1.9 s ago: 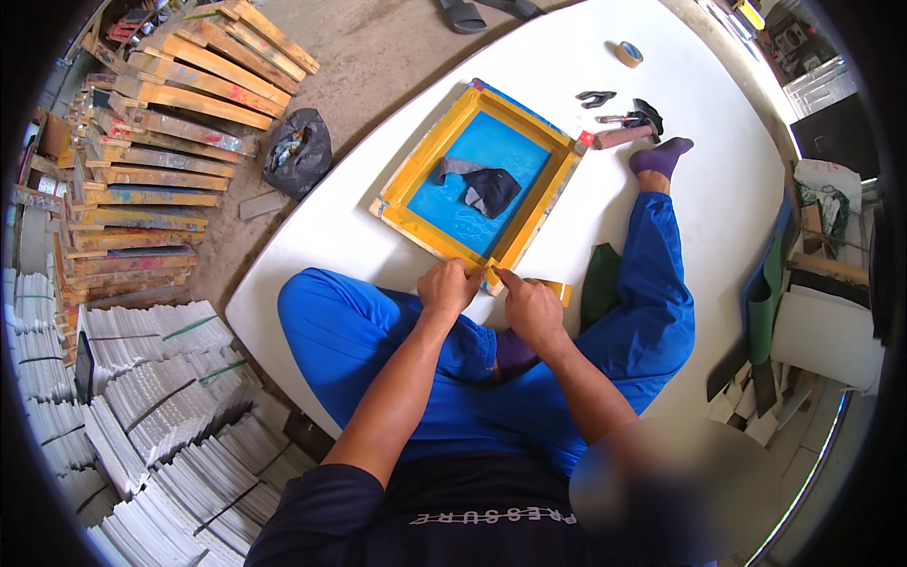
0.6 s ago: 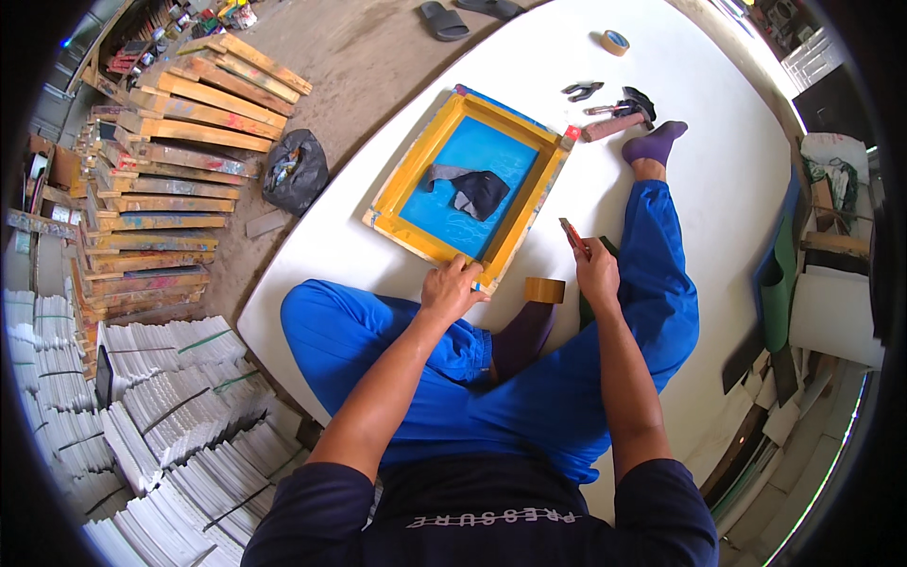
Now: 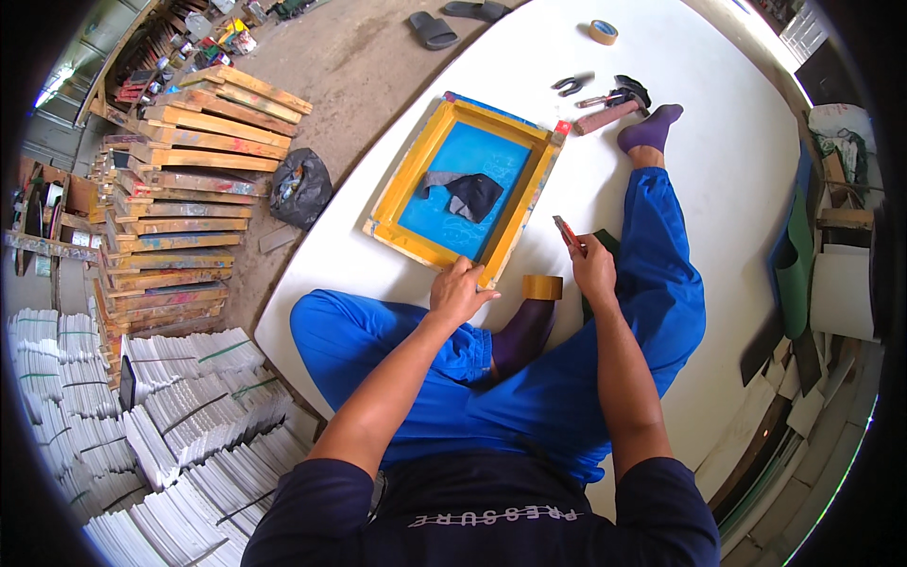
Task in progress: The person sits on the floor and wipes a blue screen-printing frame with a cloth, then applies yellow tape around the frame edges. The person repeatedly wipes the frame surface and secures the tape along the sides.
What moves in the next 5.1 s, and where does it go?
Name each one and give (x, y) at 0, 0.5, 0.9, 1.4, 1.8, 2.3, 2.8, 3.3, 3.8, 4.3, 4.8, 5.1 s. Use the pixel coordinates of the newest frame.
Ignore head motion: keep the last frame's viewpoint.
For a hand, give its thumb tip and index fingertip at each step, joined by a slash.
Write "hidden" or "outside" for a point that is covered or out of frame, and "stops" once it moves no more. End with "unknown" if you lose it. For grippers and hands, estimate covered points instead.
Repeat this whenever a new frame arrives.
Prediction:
grey and black cloth: (466, 193) (466, 193) (466, 193) (461, 193) (493, 229) (474, 259) (479, 261) (480, 262) (482, 253) (479, 258) (477, 258) (474, 237)
red utility knife: (570, 237) (577, 235) (601, 217) (600, 230) stops
left hand: (494, 296)/(481, 269) (494, 287)/(478, 277) (494, 289)/(479, 272) (474, 298)/(467, 260) (464, 286)/(462, 261) (461, 279)/(464, 257) (466, 283)/(462, 259) (465, 280)/(463, 254) (466, 282)/(464, 257) (467, 282)/(464, 256) (469, 282)/(465, 257) (463, 280)/(460, 250)
right hand: (573, 246)/(578, 242) (577, 243)/(583, 239) (599, 224)/(608, 218) (479, 194)/(478, 178) (505, 233)/(510, 226) (492, 276)/(495, 275) (499, 274)/(498, 274) (500, 280)/(500, 271) (505, 274)/(504, 263) (496, 284)/(496, 270) (495, 279)/(498, 270) (502, 237)/(502, 238)

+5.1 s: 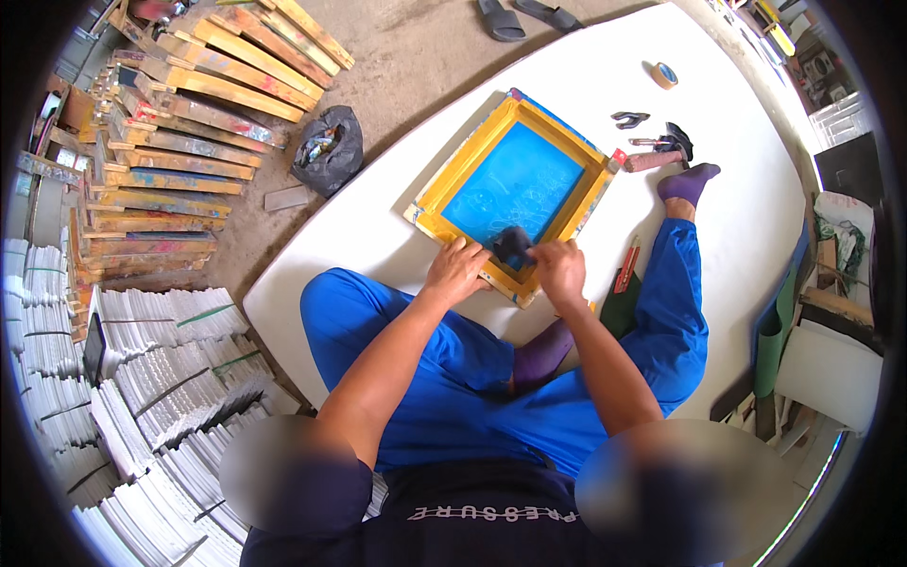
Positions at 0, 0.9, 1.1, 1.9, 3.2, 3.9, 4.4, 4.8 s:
yellow screen-printing frame with blue mesh: (513, 194) (483, 179) (483, 184) (488, 174) stops
grey and black cloth: (512, 247) (503, 193) stops
wide yellow tape roll: (573, 306) (573, 306) (573, 306) (579, 307) (583, 287) (578, 282) (570, 289) (569, 293)
left hand: (484, 285)/(488, 255) (514, 273)/(498, 250) (514, 286)/(506, 260) (497, 278)/(495, 242) (550, 255)/(543, 229) (554, 244)/(544, 239) (543, 240)/(553, 260) (540, 253)/(537, 246)
right hand: (536, 252)/(536, 253) (576, 246)/(584, 243) (584, 250)/(591, 244) (582, 330)/(584, 302) (577, 290)/(578, 265) (575, 268)/(578, 262) (580, 277)/(587, 275) (572, 275)/(578, 271)

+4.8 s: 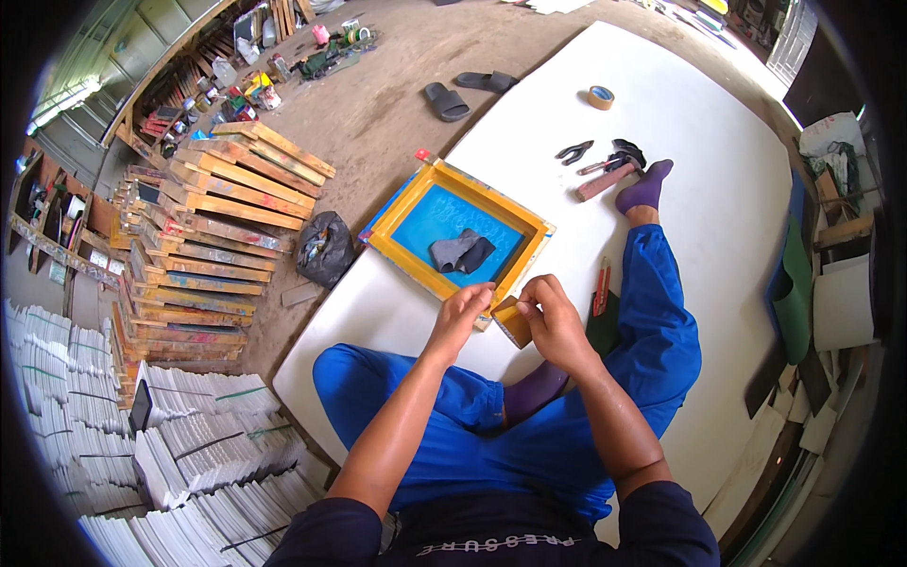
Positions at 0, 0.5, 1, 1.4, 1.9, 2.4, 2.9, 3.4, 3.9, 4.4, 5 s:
red utility knife: (602, 286) (602, 286) (602, 286) (602, 286) (602, 286) (602, 286) (596, 280) (575, 283) (519, 351) (521, 351) (520, 363)
wide yellow tape roll: (514, 320) (530, 338) (536, 316) (533, 317) (550, 341) stops
left hand: (493, 295)/(498, 291) (519, 319)/(515, 320) (506, 296)/(505, 305) (502, 307)/(502, 313) (507, 336)/(507, 342) (510, 342)/(509, 346) (508, 345)/(508, 349) (505, 343)/(507, 347) (505, 342)/(509, 348) (507, 343)/(508, 347) (498, 338)/(500, 342)
right hand: (524, 306)/(527, 301) (525, 319)/(528, 300) (543, 320)/(546, 302) (543, 335)/(545, 300) (555, 364)/(552, 328) (553, 341)/(552, 327) (598, 292)/(609, 283) (584, 299)/(587, 292) (532, 375)/(526, 349) (533, 370)/(525, 345) (535, 368)/(528, 352)

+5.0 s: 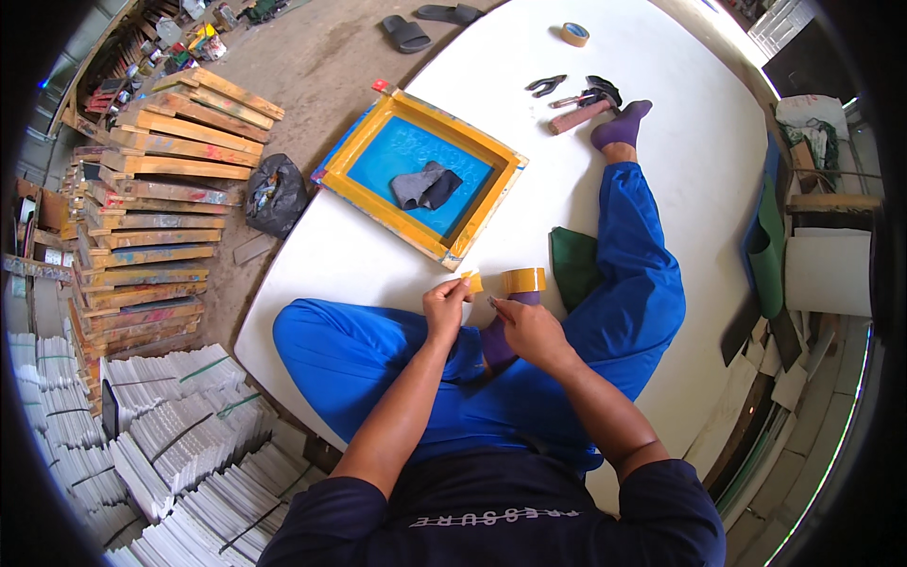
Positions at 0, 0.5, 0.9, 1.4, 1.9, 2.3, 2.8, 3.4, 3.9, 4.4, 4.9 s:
red utility knife: (497, 306) (572, 216) (570, 231) stops
small piece of yellow tape: (472, 282) (457, 281) (456, 272) (455, 265) (454, 250) stops
left hand: (469, 279)/(470, 283) (457, 283)/(456, 282) (454, 279)/(455, 276) (457, 273)/(455, 272) (445, 253)/(445, 255) (450, 257)/(446, 258) (448, 257)/(443, 261) (447, 258)/(441, 262) (448, 259)/(440, 262) (446, 255)/(436, 257) (448, 253)/(425, 250)
right hand: (512, 311)/(503, 294) (570, 227)/(579, 228) (476, 266)/(475, 251) (465, 263)/(469, 260) (468, 245)/(473, 243) (465, 250)/(471, 247) (463, 253)/(470, 249) (464, 253)/(468, 249) (464, 253)/(468, 251) (464, 250)/(476, 245) (464, 253)/(486, 233)

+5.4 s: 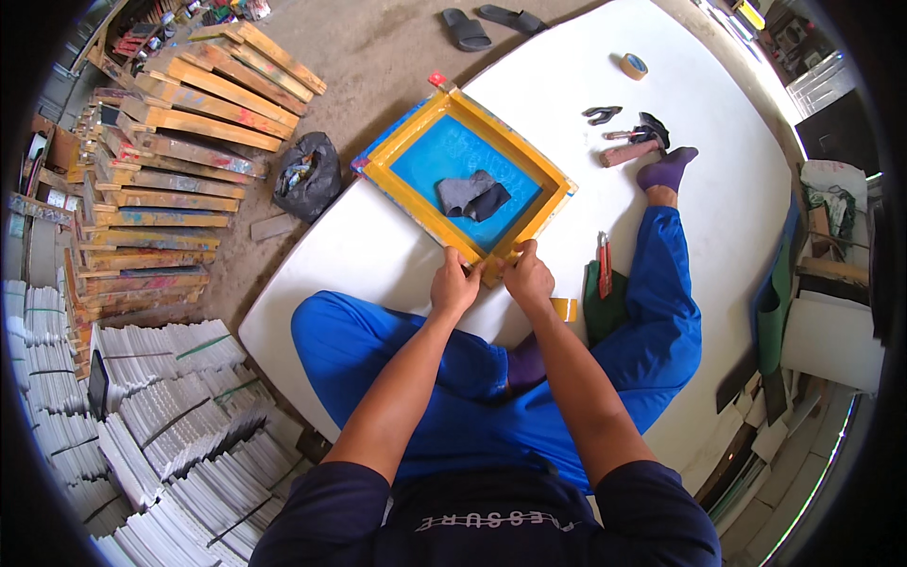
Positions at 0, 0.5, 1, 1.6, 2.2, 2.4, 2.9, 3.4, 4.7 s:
red utility knife: (604, 266) (604, 266) (602, 253) (519, 266) (500, 273) (499, 273) (537, 238) (603, 255) (601, 268)
left hand: (482, 263)/(458, 256) (487, 270)/(458, 259) (483, 265)/(457, 259) (484, 266)/(458, 258) (486, 265)/(461, 258) (486, 265)/(460, 259) (485, 270)/(462, 258) (482, 278)/(475, 260) (478, 288)/(480, 264)
right hand: (497, 264)/(522, 248) (506, 272)/(528, 247) (600, 264)/(610, 261) (526, 271)/(527, 264) (511, 283)/(505, 269) (510, 283)/(504, 269) (542, 240)/(549, 246) (593, 261)/(600, 254) (497, 282)/(494, 258)

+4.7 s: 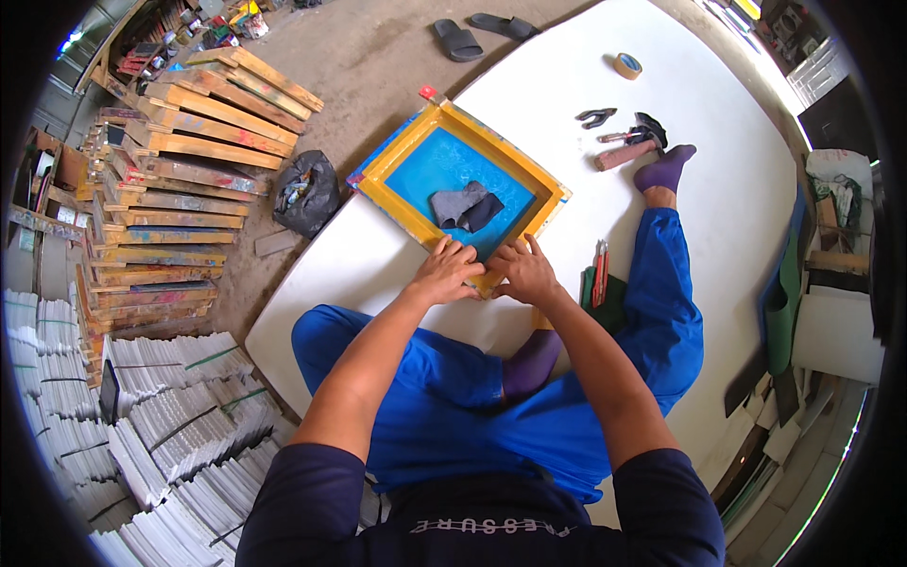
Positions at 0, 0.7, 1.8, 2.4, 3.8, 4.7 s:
grey and black cloth: (466, 207) (459, 226) (489, 255) (479, 255) (495, 258) (490, 256)
left hand: (476, 297)/(477, 274) (466, 286)/(467, 259) (468, 286)/(471, 260) (461, 278)/(470, 260) (471, 284)/(472, 262) (469, 291)/(471, 267)
right hand: (495, 291)/(491, 267) (488, 229)/(490, 222) (491, 280)/(497, 282) (482, 286)/(482, 283) (501, 288)/(499, 283) (495, 273)/(501, 272)

